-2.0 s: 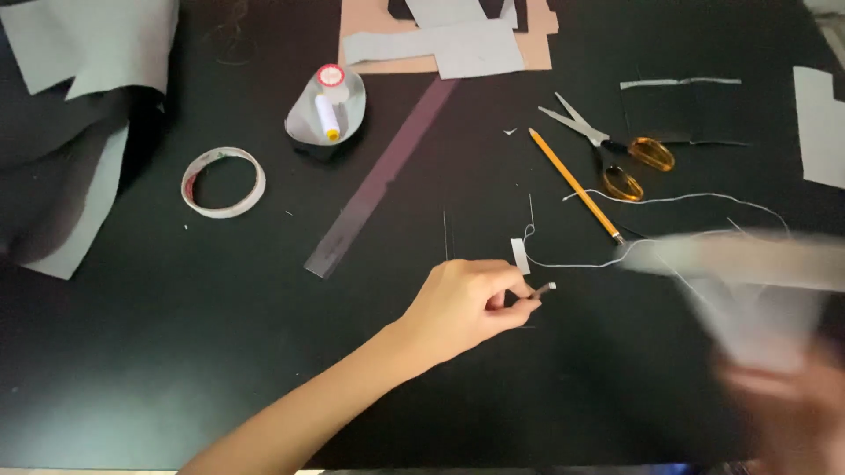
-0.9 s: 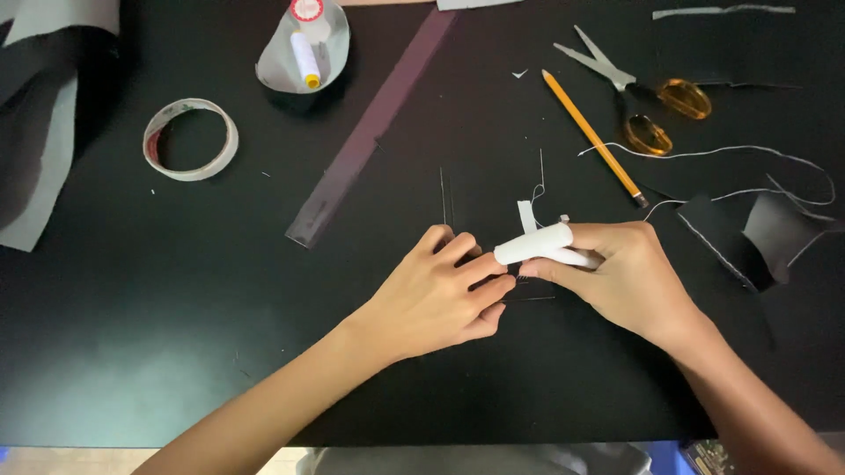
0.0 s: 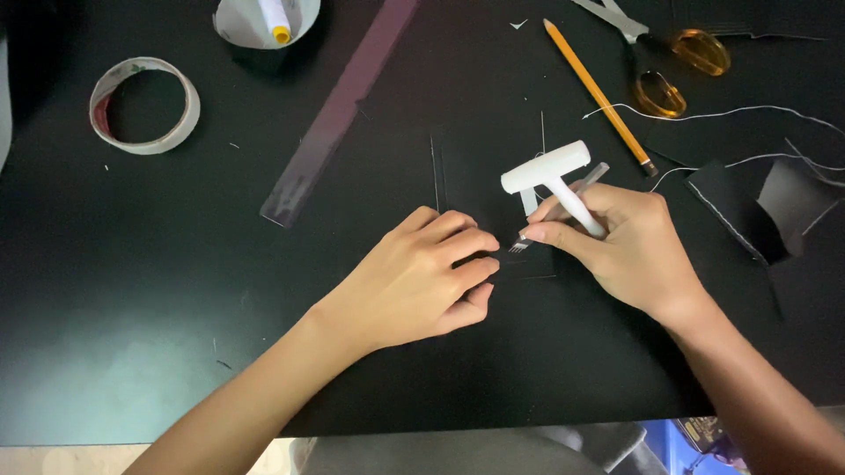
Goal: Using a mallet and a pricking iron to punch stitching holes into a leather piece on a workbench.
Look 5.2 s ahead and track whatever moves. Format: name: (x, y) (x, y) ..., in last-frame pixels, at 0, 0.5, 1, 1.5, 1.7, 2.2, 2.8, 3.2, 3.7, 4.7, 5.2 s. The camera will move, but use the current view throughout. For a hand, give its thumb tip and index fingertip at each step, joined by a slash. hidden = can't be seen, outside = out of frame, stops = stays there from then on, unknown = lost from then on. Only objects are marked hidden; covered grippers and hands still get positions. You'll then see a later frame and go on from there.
white T-shaped mallet: (561, 191) (556, 199) (553, 204) (548, 226) (545, 230) (553, 222) (549, 234) (536, 241) (552, 229) (543, 240) (536, 241)
metal pricking iron: (560, 207) (557, 212) (556, 214) (548, 223) (548, 223) (556, 223) (552, 230) (543, 228) (558, 226) (554, 228) (549, 227)
left hand: (488, 282)/(483, 273) (481, 272)/(478, 271) (482, 274)/(482, 271) (482, 274)/(481, 270) (481, 273)/(478, 270) (479, 273)/(477, 272) (478, 271)/(479, 271) (477, 284)/(474, 275) (472, 298)/(487, 269) stops
right hand: (530, 234)/(536, 229) (529, 238)/(532, 231) (528, 240)/(529, 234) (523, 251)/(526, 238) (521, 252)/(533, 241) (527, 249)/(533, 234) (523, 253)/(572, 263) (521, 260)/(536, 248) (526, 253)/(533, 237) (523, 260)/(551, 255) (524, 260)/(544, 253)

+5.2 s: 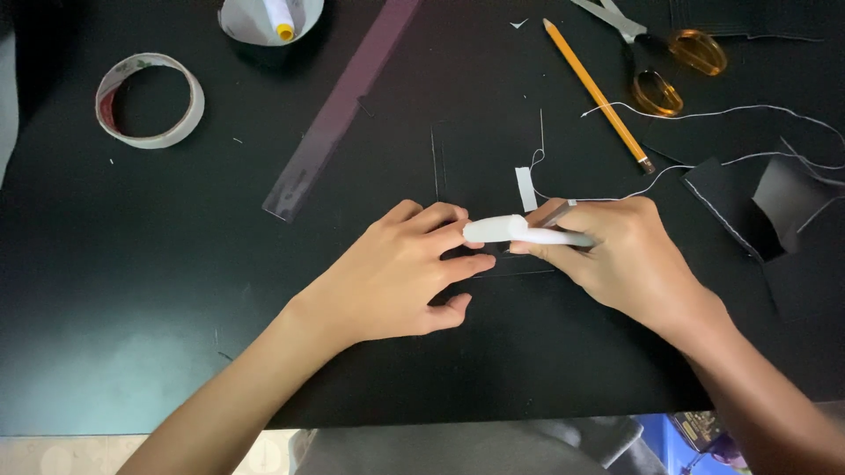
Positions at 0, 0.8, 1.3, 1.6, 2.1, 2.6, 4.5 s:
white T-shaped mallet: (533, 235) (537, 238) (532, 239) (552, 247) (549, 284) (717, 229) (652, 219)
metal pricking iron: (547, 222) (552, 225) (548, 223) (549, 226) (554, 223) (528, 221) (531, 234)
left hand: (467, 294)/(485, 265) (466, 296)/(483, 264) (564, 245)/(550, 225) (564, 221)/(547, 218) (559, 225)/(547, 225) (540, 238)/(522, 232) (533, 250)/(523, 237)
right hand: (522, 254)/(541, 247) (524, 255)/(540, 245) (535, 242)/(548, 247) (526, 248)/(531, 241) (583, 305)/(556, 280) (735, 288)/(697, 246) (787, 296)/(742, 292)

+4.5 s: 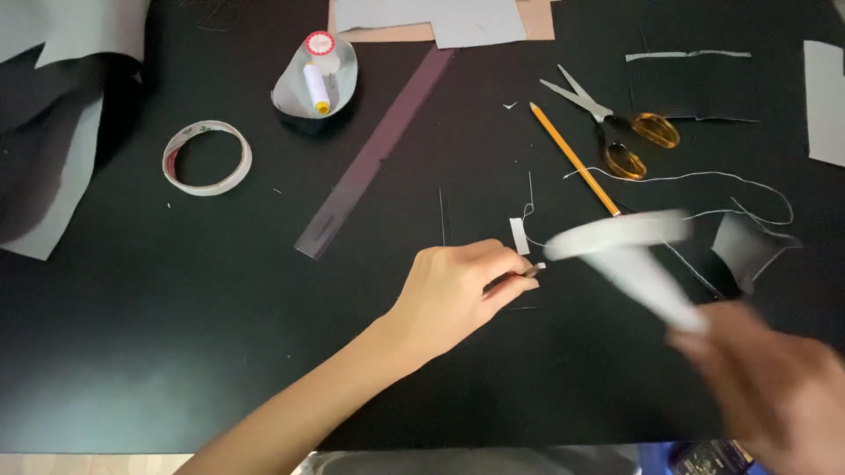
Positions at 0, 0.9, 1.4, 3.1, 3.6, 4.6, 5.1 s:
white T-shaped mallet: (636, 268) (769, 255) (712, 256) (651, 273) (563, 235) (540, 230) (531, 225)
metal pricking iron: (531, 272) (535, 274) (534, 276) (527, 283) (524, 267) (549, 247) (538, 254)
left hand: (532, 285)/(524, 275) (534, 283)/(523, 278) (533, 283)/(521, 282) (529, 288)/(516, 286) (511, 289)/(504, 277) (476, 307)/(481, 302) (468, 303)/(480, 301)
right hand: (758, 337)/(722, 335) (731, 349)/(719, 339) (709, 355)/(686, 348) (696, 355)/(684, 336) (536, 291)/(539, 241) (530, 262)/(534, 259) (517, 271)/(522, 269)

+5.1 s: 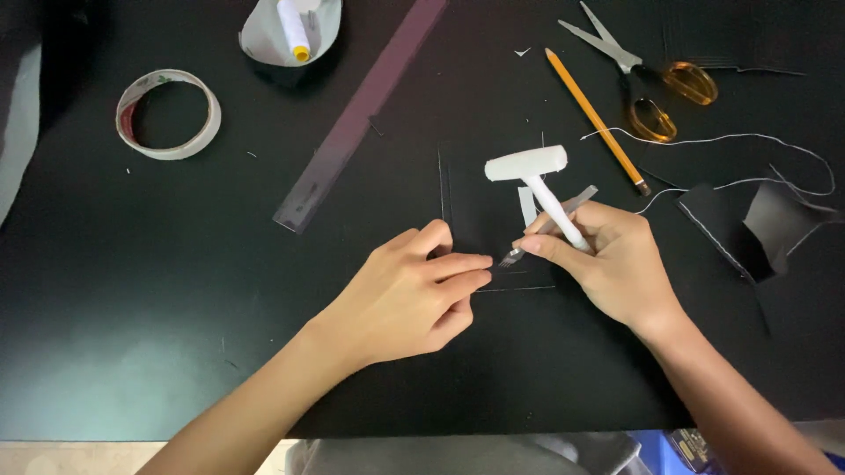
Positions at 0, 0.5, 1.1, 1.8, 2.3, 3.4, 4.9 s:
white T-shaped mallet: (543, 193) (535, 198) (521, 244) (515, 260) (516, 257) (509, 262) (506, 261)
metal pricking iron: (549, 226) (546, 227) (544, 236) (543, 240) (543, 237) (537, 242) (539, 245)
left hand: (469, 284)/(483, 281) (464, 288)/(468, 283) (465, 288)/(469, 283) (462, 291)/(459, 284) (466, 291)/(467, 283) (462, 291)/(457, 288) (459, 299)/(478, 280)
right hand: (524, 246)/(531, 242) (524, 247)/(529, 245) (515, 265)/(523, 255) (521, 263)/(525, 261) stops

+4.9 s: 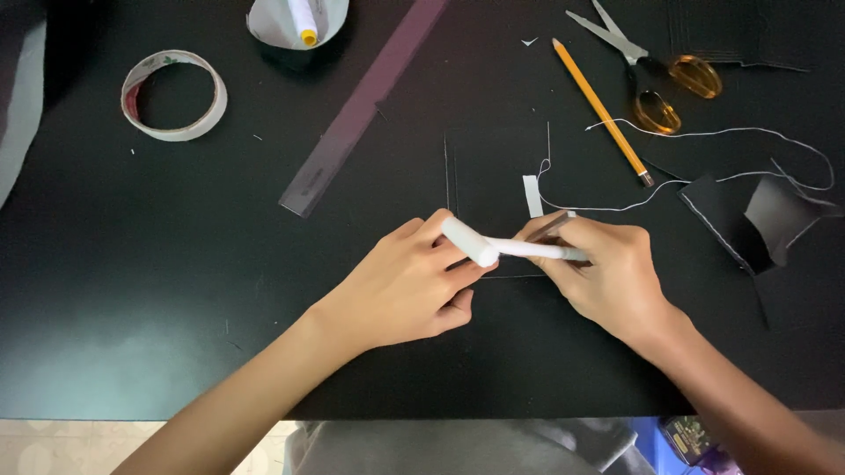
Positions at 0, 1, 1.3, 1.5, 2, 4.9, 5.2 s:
white T-shaped mallet: (511, 247) (505, 270) (567, 318) (676, 268) (582, 236) (643, 245) (639, 191)
metal pricking iron: (544, 231) (529, 232) (529, 232) (530, 233) (528, 238) (528, 249) (525, 239)
left hand: (463, 284)/(483, 266) (537, 235)/(520, 242) (532, 241)/(513, 246) (532, 245)/(518, 246) (524, 252)/(515, 248) (524, 255)/(508, 255) (524, 254)/(517, 246)
right hand: (529, 247)/(530, 251) (528, 255)/(537, 252) (592, 312)/(588, 294) (683, 310)/(656, 289) (664, 307)/(636, 278) (688, 313)/(678, 310) (605, 245)/(606, 246)

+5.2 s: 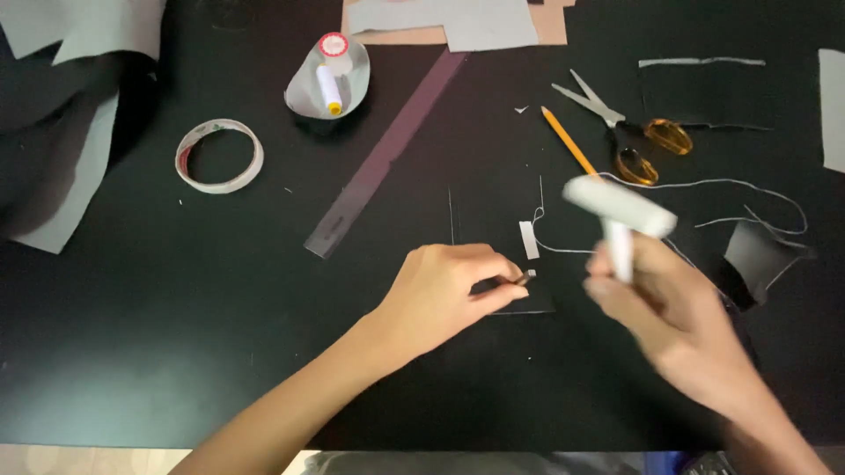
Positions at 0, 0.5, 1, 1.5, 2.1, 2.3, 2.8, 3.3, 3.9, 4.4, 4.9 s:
white T-shaped mallet: (618, 237) (536, 287) (562, 250) (538, 243) (536, 245) (535, 248) (533, 248) (537, 245) (584, 214) (578, 218) (568, 222)
metal pricking iron: (523, 280) (529, 264) (557, 254) (539, 261) (539, 261) (538, 263) (539, 261) (543, 262) (583, 241) (585, 249) (574, 251)
left hand: (522, 293)/(516, 286) (482, 304)/(478, 302) (463, 297)/(464, 313) (462, 308)/(463, 308) (462, 308)/(465, 304) (447, 290)/(460, 286) (445, 295)/(459, 294) (453, 296)/(448, 302) (447, 307)/(444, 312) (451, 319)/(444, 319) (454, 320)/(453, 314)
right hand: (592, 284)/(594, 286) (526, 279)/(532, 288) (536, 270)/(574, 273) (517, 276)/(519, 274) (515, 280)/(520, 274) (517, 281)/(521, 272) (518, 280)/(521, 272) (521, 279)/(526, 272) (559, 253)/(564, 251) (562, 262)/(568, 266) (557, 264)/(562, 264)

